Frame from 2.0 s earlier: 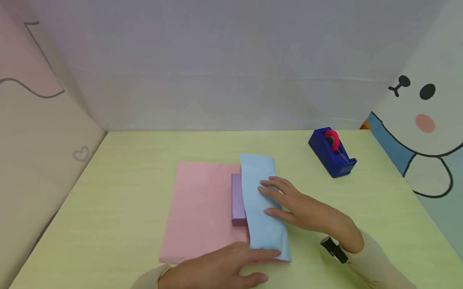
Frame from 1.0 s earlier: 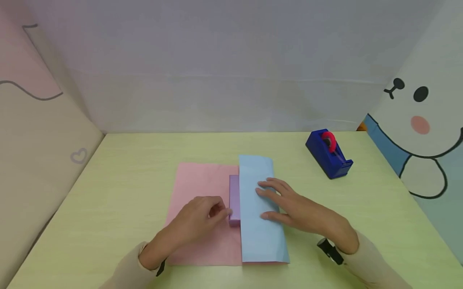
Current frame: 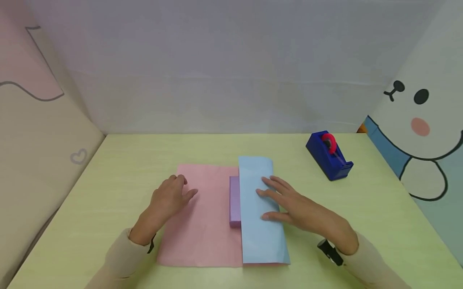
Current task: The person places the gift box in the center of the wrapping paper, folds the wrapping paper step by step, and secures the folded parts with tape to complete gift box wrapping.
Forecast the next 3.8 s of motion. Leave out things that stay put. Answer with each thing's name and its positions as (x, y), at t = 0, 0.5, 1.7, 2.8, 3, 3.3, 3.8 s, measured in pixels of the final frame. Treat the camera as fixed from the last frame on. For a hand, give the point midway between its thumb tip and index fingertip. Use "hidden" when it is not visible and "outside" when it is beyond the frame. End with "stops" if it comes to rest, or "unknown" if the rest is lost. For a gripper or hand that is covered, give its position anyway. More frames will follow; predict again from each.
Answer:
pink and light blue wrapping paper: (226, 213) (226, 213) (227, 211) (244, 211) (250, 211) stops
left hand: (188, 191) (179, 196) (179, 190) (208, 182) (219, 183) (233, 182) (245, 185)

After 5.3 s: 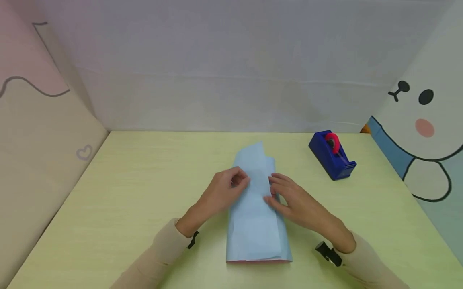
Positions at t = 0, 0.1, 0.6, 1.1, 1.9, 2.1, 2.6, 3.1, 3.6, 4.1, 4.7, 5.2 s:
left hand: (247, 182) (241, 174) (233, 155) (232, 154) (227, 161) (227, 160) (227, 153) (229, 162) (233, 160) (229, 163) (224, 163) (228, 159)

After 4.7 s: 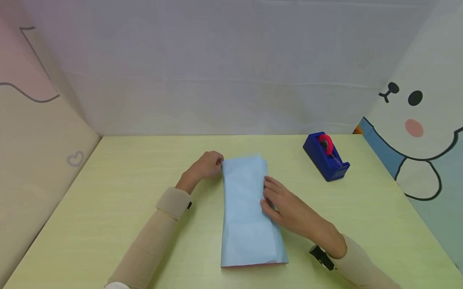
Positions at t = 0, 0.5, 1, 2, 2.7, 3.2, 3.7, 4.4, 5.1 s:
left hand: (218, 166) (223, 162) (225, 171) (232, 186) (243, 202) (239, 203) (239, 201) (243, 204) (242, 205)

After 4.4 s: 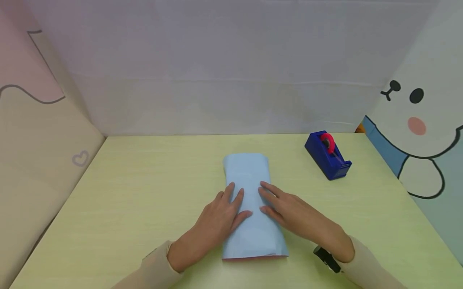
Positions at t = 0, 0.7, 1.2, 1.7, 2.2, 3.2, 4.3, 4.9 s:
right hand: (260, 200) (262, 198) (279, 181) (292, 172) (309, 168) (336, 164) (342, 160) (343, 163)

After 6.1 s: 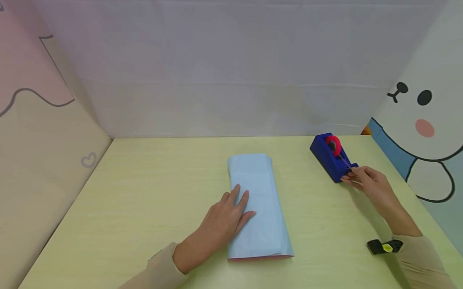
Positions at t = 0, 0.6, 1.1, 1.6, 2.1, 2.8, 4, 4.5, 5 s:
small piece of clear tape: hidden hidden (349, 172) (340, 175) (332, 179) (322, 187) (295, 183) (283, 185) (273, 186)
right hand: (350, 171) (350, 172) (347, 174) (338, 177) (332, 180) (323, 185) (296, 183) (284, 186) (273, 188)

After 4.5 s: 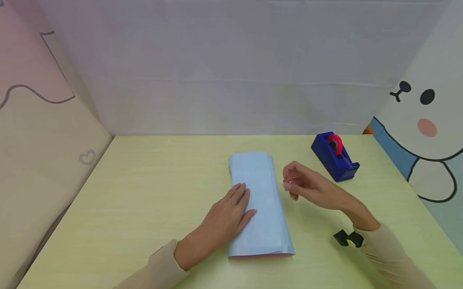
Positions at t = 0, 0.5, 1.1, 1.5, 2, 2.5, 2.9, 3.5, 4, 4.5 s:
small piece of clear tape: (284, 184) (274, 185) stops
right hand: (285, 185) (274, 187) (274, 187) (272, 187) (273, 186) (276, 187) (276, 186) (278, 191) (277, 195) (274, 192)

